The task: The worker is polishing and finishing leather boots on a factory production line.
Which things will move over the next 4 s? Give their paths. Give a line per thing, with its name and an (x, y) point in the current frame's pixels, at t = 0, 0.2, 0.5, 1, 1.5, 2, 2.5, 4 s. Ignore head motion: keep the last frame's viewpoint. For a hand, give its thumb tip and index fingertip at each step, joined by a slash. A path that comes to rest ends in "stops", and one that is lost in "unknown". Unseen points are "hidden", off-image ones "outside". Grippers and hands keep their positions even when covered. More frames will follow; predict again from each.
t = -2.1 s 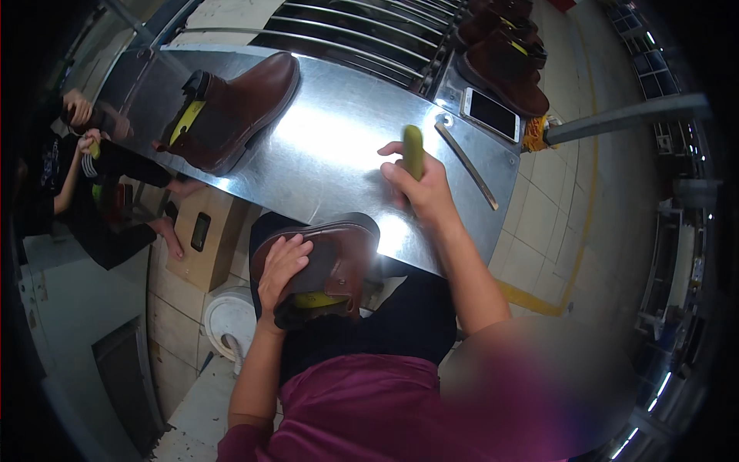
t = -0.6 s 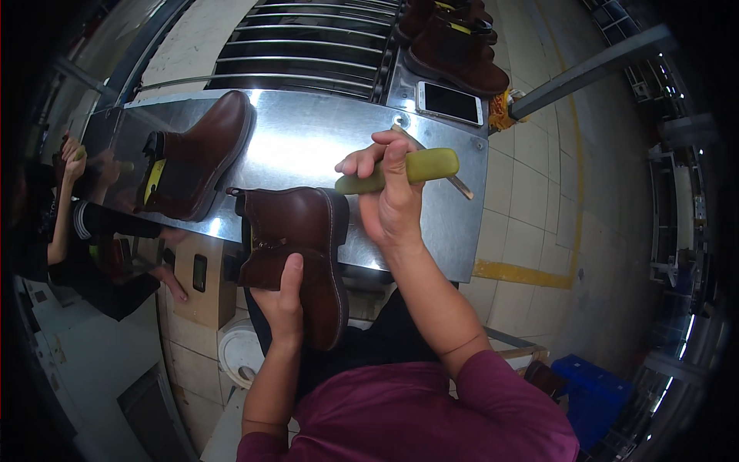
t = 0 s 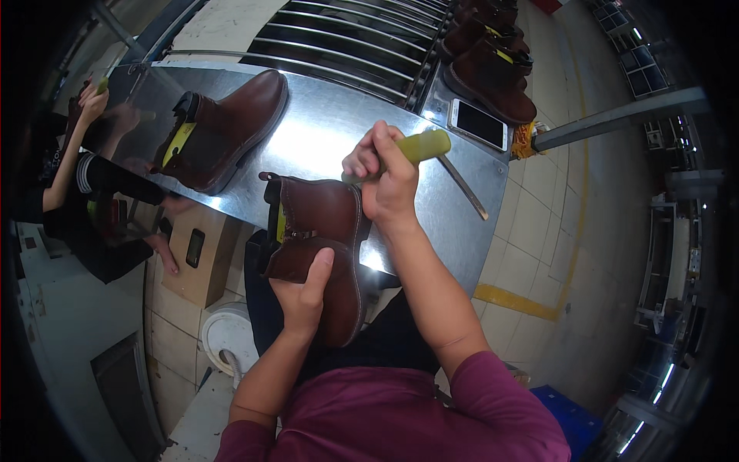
olive-green rubbing stick: (398, 155) (391, 154) (375, 131) (424, 182) (366, 195) (368, 197) (331, 174) (380, 200)
brown leather ankle boot: (320, 245) (320, 249) (311, 248) (279, 285) (283, 289) (292, 292) (300, 295) (263, 276)
left hand: (327, 251)/(321, 240) (327, 253)/(321, 244) (313, 250)/(308, 238) (292, 310)/(266, 267) (298, 311)/(270, 269) (303, 313)/(277, 273) (299, 303)/(287, 280) (270, 301)/(250, 266)
right hand: (382, 127)/(370, 146) (369, 125)/(362, 148) (348, 116)/(349, 136) (424, 152)/(398, 142) (364, 166)/(342, 181) (367, 172)/(349, 189) (312, 162)/(308, 181) (360, 179)/(346, 180)

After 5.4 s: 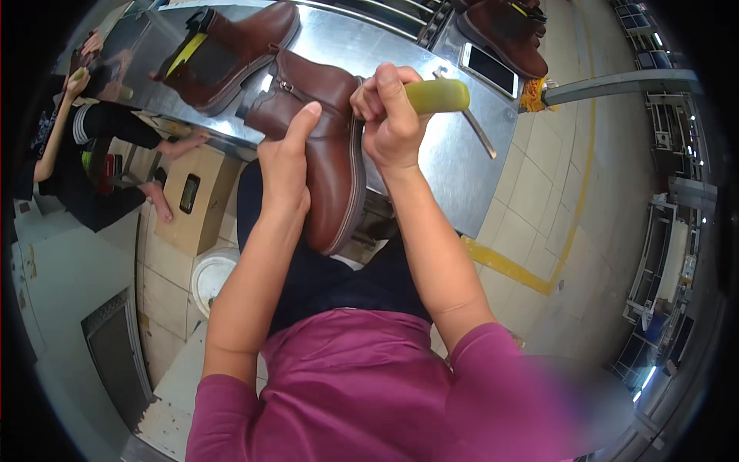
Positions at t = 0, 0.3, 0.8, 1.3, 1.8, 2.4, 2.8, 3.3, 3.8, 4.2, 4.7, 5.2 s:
olive-green rubbing stick: (416, 98) (421, 197) (442, 86) (418, 86) (418, 86) (422, 81) (415, 92) (412, 87) (417, 86) (423, 87) (431, 87) (409, 97)
brown leather ankle boot: (318, 139) (325, 140) (295, 174) outside outside hidden hidden hidden hidden hidden hidden hidden
brown leather ankle boot: (225, 55) (225, 55) (225, 55) (225, 55) (225, 55) (225, 55) (225, 55) (227, 52) (301, 79) (305, 92) (292, 162) (298, 186)
left hand: (315, 107)/(311, 104) (325, 105)/(320, 103) (285, 148)/(278, 141) unknown
right hand: (393, 69)/(381, 85) (376, 175)/(370, 185) (432, 61)/(420, 70) (396, 74)/(392, 75) (394, 77)/(394, 76) (398, 78)/(393, 78) (390, 95)/(386, 95) (389, 88)/(383, 90) (393, 84)/(388, 85) (399, 80)/(396, 80) (411, 77)/(406, 77) (395, 75)/(389, 72)

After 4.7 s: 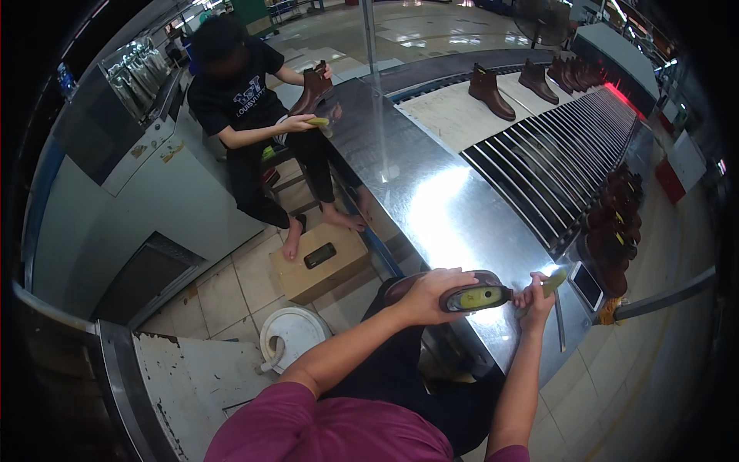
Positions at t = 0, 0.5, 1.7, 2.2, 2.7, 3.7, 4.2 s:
olive-green rubbing stick: (545, 288) (530, 289) (518, 274) (523, 277) (524, 292) (531, 289) (526, 286)
brown leather ankle boot: (453, 295) (446, 310) stops
left hand: (462, 315)/(475, 281) (439, 331)/(446, 297) (432, 321)/(441, 312) (433, 331)/(441, 303) (429, 330)/(438, 294) (434, 330)/(446, 296) (434, 321)/(442, 303)
right hand: (537, 277)/(533, 274) (529, 271)/(526, 267) (511, 259)/(503, 267) (511, 267)/(505, 276) (522, 276)/(512, 282) (545, 268)/(533, 258) (544, 267)/(531, 273)

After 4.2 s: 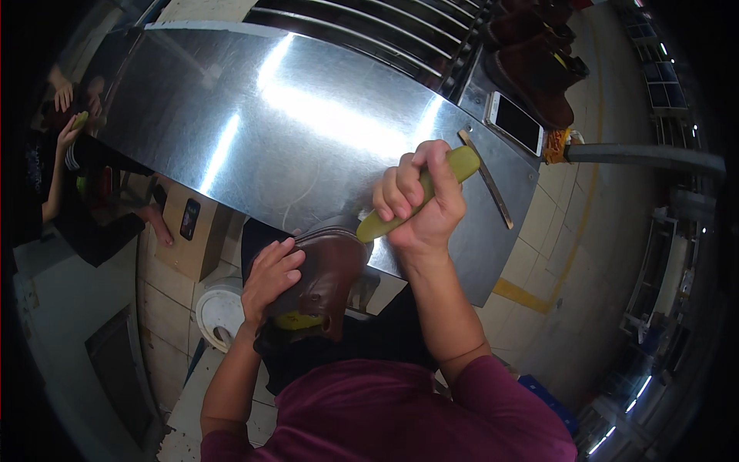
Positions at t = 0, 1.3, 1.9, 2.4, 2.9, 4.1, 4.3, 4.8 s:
olive-green rubbing stick: (420, 192) (411, 162) (415, 204) (408, 221) (402, 253) (394, 129) (386, 168) (382, 278)
brown leather ankle boot: (312, 286) (315, 248) (313, 245) (312, 237) stops
left hand: (306, 299)/(299, 272) (299, 218)/(295, 208) (310, 225)/(309, 215) (315, 227)/(317, 222) (307, 222)/(309, 218) (292, 224)/(297, 210) (289, 223)/(295, 210) (290, 215)/(299, 212)
right hand: (443, 146)/(422, 163) (407, 118)/(391, 141) (444, 176)/(407, 190) (435, 204)/(402, 207) (419, 240)/(390, 236) (395, 80)/(380, 97) (364, 119)/(358, 135) (367, 250)/(358, 251)

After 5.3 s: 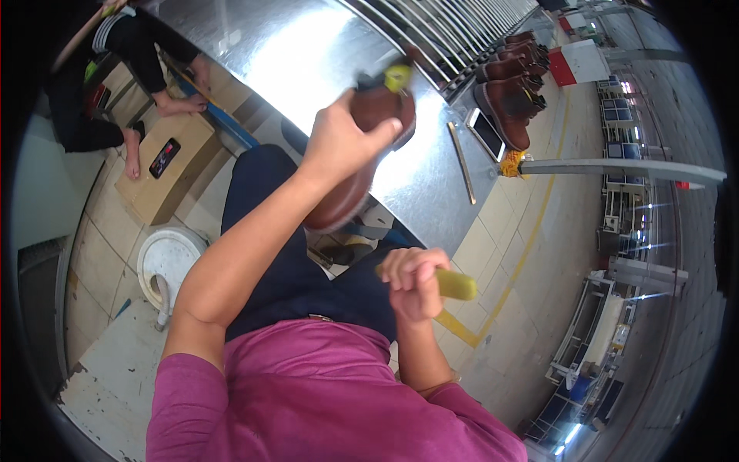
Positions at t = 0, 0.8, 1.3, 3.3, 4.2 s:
olive-green rubbing stick: (430, 280) (466, 211) (466, 207) (442, 142) (440, 128)
brown leather ankle boot: (364, 139) (378, 172) (372, 163) hidden hidden
left hand: (393, 128)/(383, 108) (360, 206)/(391, 190) (367, 203)/(396, 189) unknown
right hand: (428, 267)/(412, 269) (474, 190)/(468, 194) (470, 186)/(466, 187) (436, 130)/(435, 125) (437, 120)/(434, 121)

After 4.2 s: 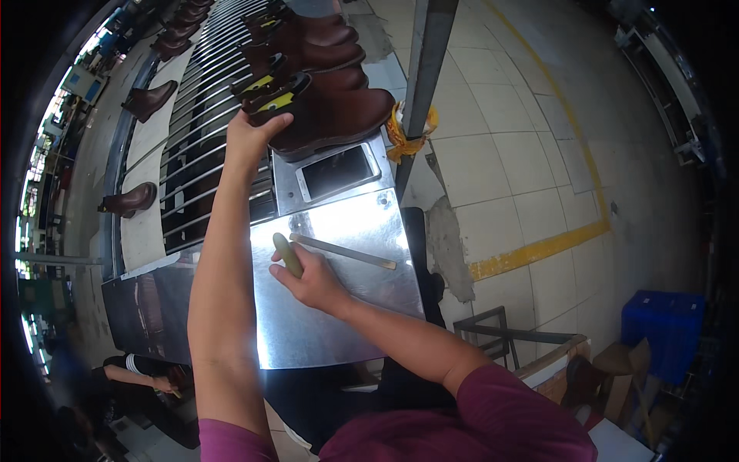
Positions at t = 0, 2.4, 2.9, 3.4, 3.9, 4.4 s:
olive-green rubbing stick: (289, 258) (322, 279) (271, 301) (244, 327) (264, 318) (247, 296)
brown leather ankle boot: (318, 115) (280, 383) (280, 379) (291, 386) (275, 381) (263, 362)
left hand: (291, 116)/(274, 105) (278, 399)/(263, 384) (296, 395)/(255, 383) (289, 393)/(260, 386) (294, 394)/(253, 381) (280, 380)/(255, 367)
right hand: (273, 267)/(279, 258) (299, 280)/(302, 270) (245, 305)/(246, 293) (224, 324)/(230, 322) (243, 302)/(247, 318) (225, 296)/(235, 300)

